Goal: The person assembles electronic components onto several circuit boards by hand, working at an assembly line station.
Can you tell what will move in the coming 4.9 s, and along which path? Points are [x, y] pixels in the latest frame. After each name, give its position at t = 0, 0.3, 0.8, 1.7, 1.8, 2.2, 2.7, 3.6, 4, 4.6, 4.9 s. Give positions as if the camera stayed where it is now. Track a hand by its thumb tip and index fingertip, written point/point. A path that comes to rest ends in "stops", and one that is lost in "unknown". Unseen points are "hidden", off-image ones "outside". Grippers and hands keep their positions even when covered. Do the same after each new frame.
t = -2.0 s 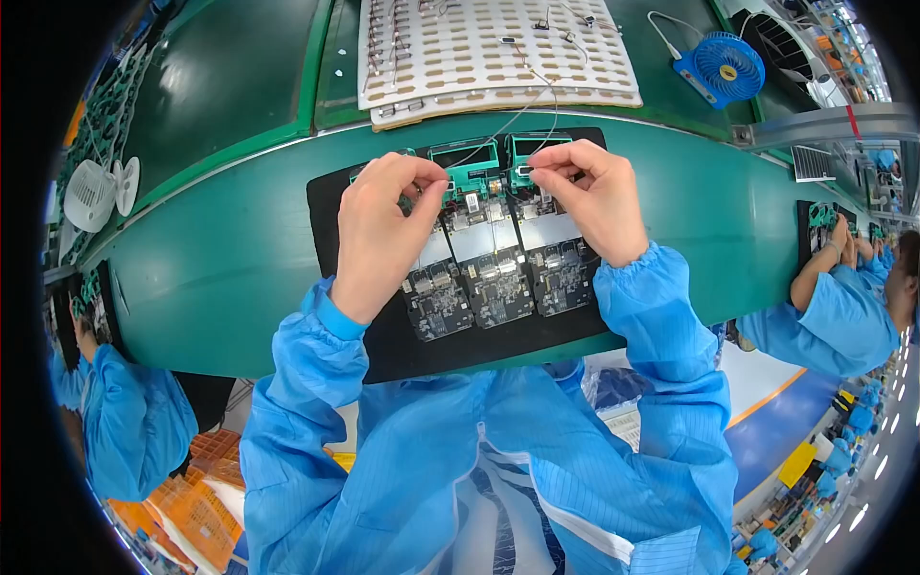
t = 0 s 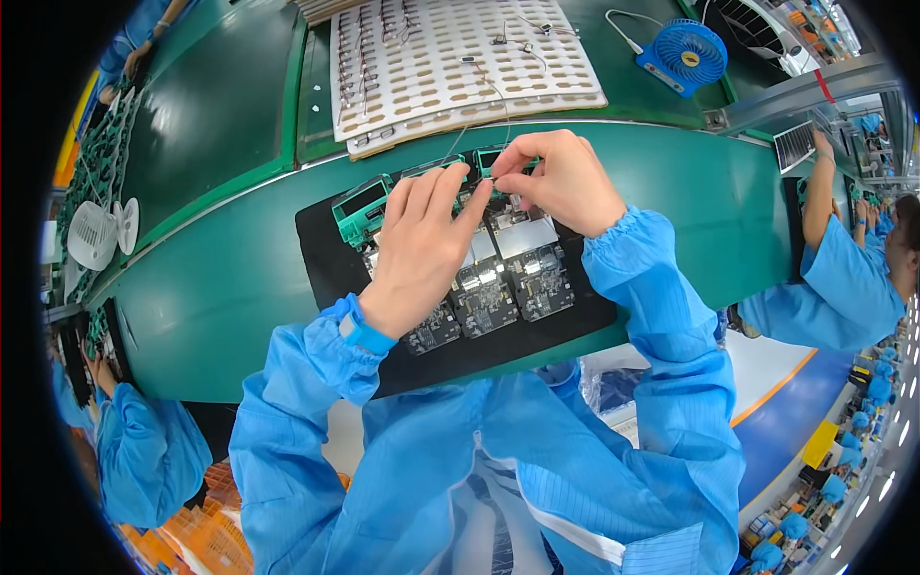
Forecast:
small wired speaker: [489, 177] [488, 173] [492, 205] stops
small wired speaker: [499, 40] [499, 40] [499, 40] [352, 251] [352, 251] [357, 250] [361, 245] [351, 244] stops
left hand: [450, 226]/[480, 183] [452, 223]/[490, 182] [469, 251]/[498, 206] [340, 259]/[345, 242] [345, 259]/[348, 245] [354, 251]/[357, 243] [353, 257]/[359, 238] [337, 260]/[342, 247] [341, 256]/[341, 247] [352, 266]/[347, 259] [413, 331]/[422, 316]
right hand: [506, 181]/[502, 176] [511, 186]/[507, 177] [506, 71]/[504, 68] [369, 253]/[369, 243] [368, 252]/[369, 243] [372, 254]/[364, 245] [464, 221]/[447, 208] [490, 195]/[499, 204] [421, 231]/[434, 240] [463, 240]/[463, 238] [456, 339]/[456, 332]

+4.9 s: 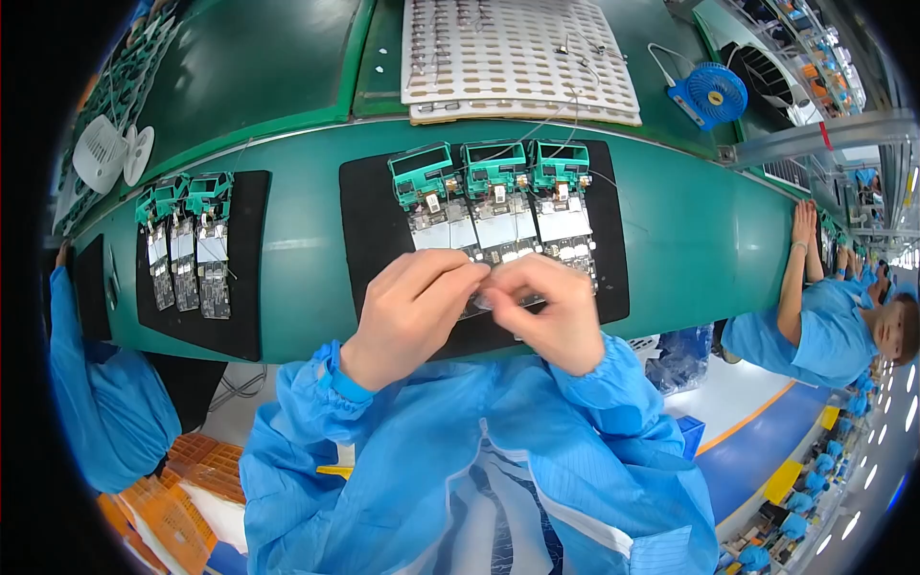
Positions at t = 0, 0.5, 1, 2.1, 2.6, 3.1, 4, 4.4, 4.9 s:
black tray with three circuit boards: [486, 244] [544, 230] [732, 244] [802, 245] [802, 245] [802, 245] hidden hidden hidden
black tray with three circuit boards: [198, 262] [198, 262] [198, 262] [237, 271] [379, 263] [507, 232] stops
small wired speaker: hidden hidden hidden [602, 53] [601, 48] [688, 197] [572, 226] [583, 210] [565, 238]
small wired speaker: hidden hidden hidden [596, 54] [600, 49] [680, 201] [561, 235] [539, 236] [544, 255]
small wired speaker: hidden hidden hidden [596, 54] [600, 49] [680, 201] [561, 236] [560, 252] [560, 272]
left hand: [459, 284]/[477, 265] [406, 230]/[407, 203] [681, 272]/[679, 228] [153, 313]/[152, 305] [247, 306]/[240, 285] [390, 248]/[398, 199] [548, 234]/[550, 222] [537, 236]/[546, 223] [545, 250]/[552, 237]
right hand: [500, 298]/[501, 290] [640, 347]/[644, 342] [687, 346]/[688, 339] [614, 55]/[607, 43] [606, 58]/[608, 50] [683, 211]/[692, 184] [577, 239]/[572, 224] [587, 222]/[580, 208] [572, 251]/[579, 232]

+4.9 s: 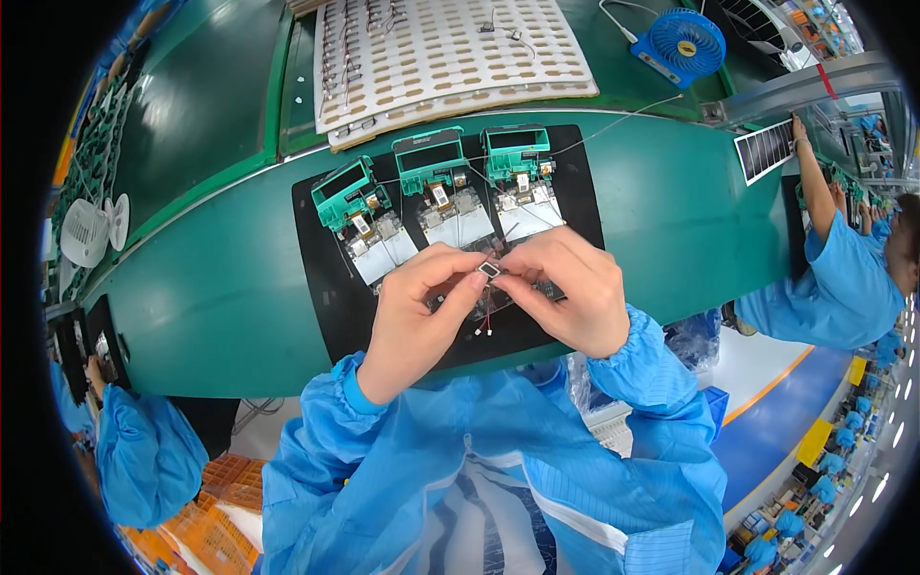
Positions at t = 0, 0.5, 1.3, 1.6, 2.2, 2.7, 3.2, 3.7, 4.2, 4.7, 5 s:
small wired speaker: [490, 269] [495, 301] [514, 172] [504, 164] [499, 166] [498, 176] stops
small wired speaker: [479, 285] [500, 318] [496, 305] [481, 309] [449, 286] [464, 302] [489, 302] [476, 320] [432, 290] [411, 280] [422, 259]
small wired speaker: [496, 301] [499, 320] [497, 308] [482, 312] [453, 292] hidden hidden hidden hidden hidden [417, 278]
left hand: [478, 280]/[486, 262] [488, 310]/[500, 311] [487, 303]/[498, 313] [474, 307]/[487, 313] [443, 286]/[464, 281] [455, 296]/[465, 261] [477, 300]/[492, 276] [466, 328]/[472, 306] [431, 302]/[436, 284] [409, 290]/[412, 270] [406, 288]/[410, 270]
right hand: [508, 278]/[508, 258] [532, 314]/[506, 300] [530, 184]/[526, 169] [519, 171]/[513, 158] [527, 200]/[509, 162] [478, 301]/[475, 283] [654, 355]/[659, 343] [499, 332]/[496, 313] [451, 304]/[446, 285] [429, 291]/[422, 271] [438, 269]/[433, 250]

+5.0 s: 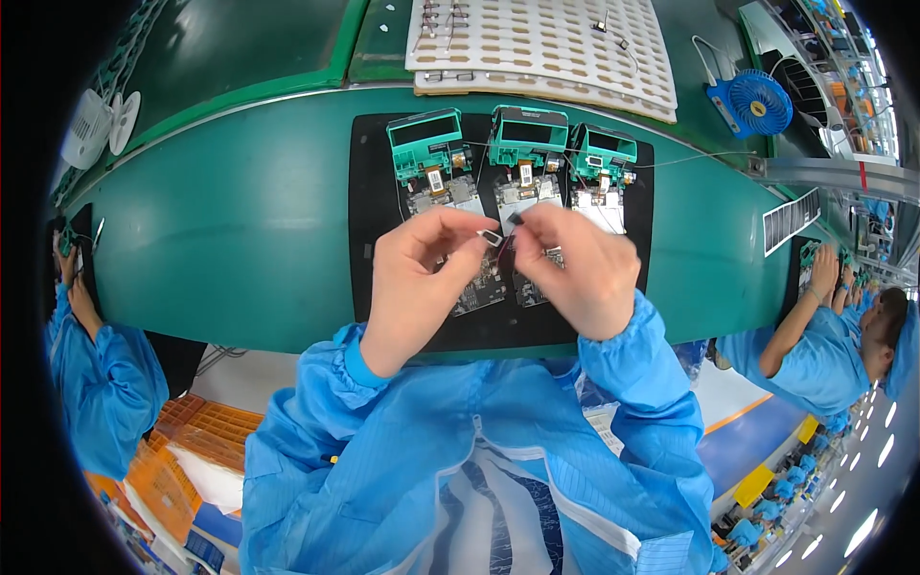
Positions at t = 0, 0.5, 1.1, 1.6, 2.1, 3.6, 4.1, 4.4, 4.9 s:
small wired speaker: [516, 218] [504, 157] [505, 163] [500, 154] [503, 125] stops
small wired speaker: [490, 237] [507, 198] hidden hidden [432, 219] [409, 155] [403, 144] stops
left hand: [475, 246]/[483, 227] [475, 217]/[491, 202] [484, 225]/[494, 205] [477, 204]/[486, 193] [419, 219]/[423, 206] [379, 175]/[402, 149] [364, 162]/[390, 142] [381, 143]/[386, 131] [354, 214]/[367, 169]
right hand: [520, 233]/[530, 211] [527, 173]/[533, 164] [533, 185]/[540, 178] [533, 175]/[517, 142] [442, 233]/[435, 211] [595, 161]/[600, 165] [626, 144]/[631, 156] [583, 191]/[588, 191] [621, 285]/[623, 293]

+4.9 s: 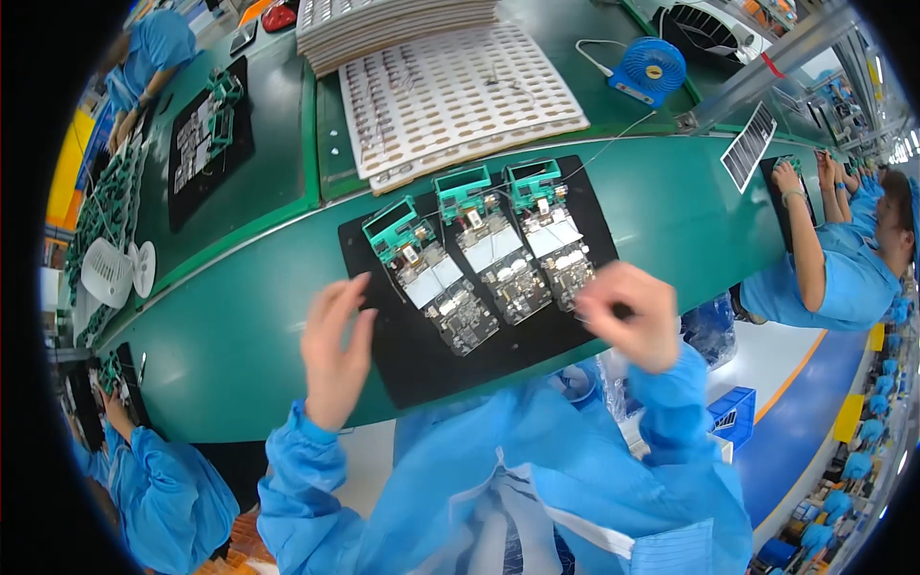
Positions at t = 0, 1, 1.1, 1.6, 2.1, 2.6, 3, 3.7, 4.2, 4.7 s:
black tray with three circuit boards: [210, 141] [210, 141] [210, 141] [225, 150] [221, 213] [355, 355] [476, 304] [466, 300] stops
small wired speaker: [492, 83] [492, 83] [492, 83] [502, 98] [509, 93] [529, 151] [607, 277] [533, 267] [511, 239] [507, 222]
small wired speaker: hidden [495, 95] [495, 95] [498, 95] [505, 90] [529, 159] [610, 288] [531, 268] [477, 245] [474, 231]
left hand: [366, 315]/[365, 279] [520, 242]/[527, 209] [444, 210]/[449, 185] [195, 216]/[175, 226] [196, 290]/[201, 292] [456, 424]/[473, 432] [628, 350]/[640, 363] [520, 285]/[523, 256] [466, 243]/[490, 237] [496, 233]/[496, 228]
right hand: [587, 304]/[591, 309] [657, 215]/[661, 211] [632, 189]/[634, 183] [523, 106]/[510, 97] [526, 96]/[525, 94] [546, 155]/[537, 158] [617, 268]/[605, 266] [536, 278]/[534, 280] [521, 249]/[514, 255] [515, 239]/[510, 239]

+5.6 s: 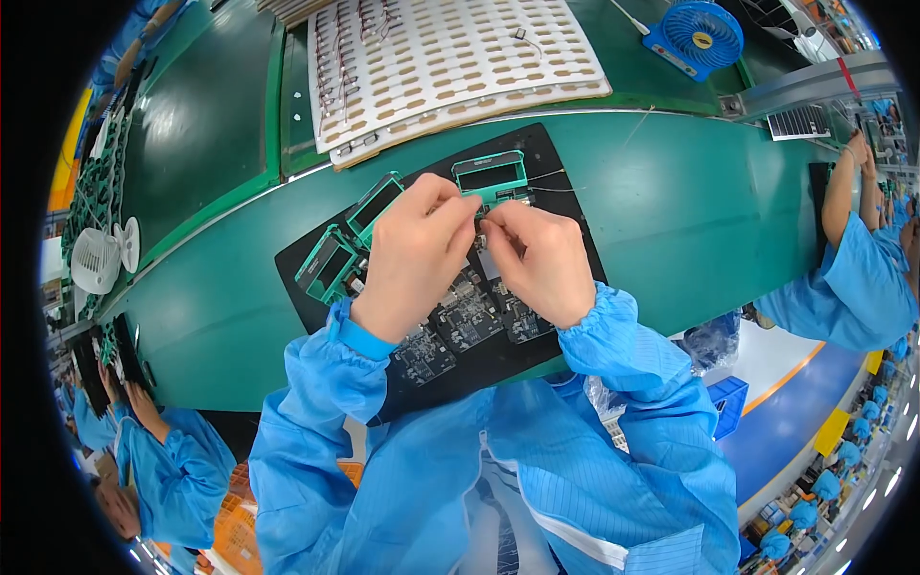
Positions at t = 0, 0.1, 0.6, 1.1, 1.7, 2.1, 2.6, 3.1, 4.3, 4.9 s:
small wired speaker: [480, 214] [482, 216] [476, 204] [479, 208] [478, 215] [461, 231] [472, 227] stops
small wired speaker: hidden hidden hidden hidden hidden hidden [327, 347] [399, 323] [435, 324] [422, 328]
left hand: [466, 221]/[473, 201] [462, 233]/[474, 202] [460, 228]/[474, 198] [461, 230]/[472, 207] [338, 295]/[323, 255] [323, 280]/[322, 254] [261, 328]/[323, 273] [362, 344]/[382, 316] [417, 327]/[427, 316] [399, 335]/[402, 317]
right hand: [490, 230]/[500, 232] [490, 230]/[500, 231] [501, 229]/[486, 207] [506, 238]/[489, 217] [493, 228]/[484, 219] [472, 249]/[465, 243] [362, 374]/[362, 362] [395, 346]/[406, 352] [674, 375]/[681, 370] [421, 349]/[428, 345]

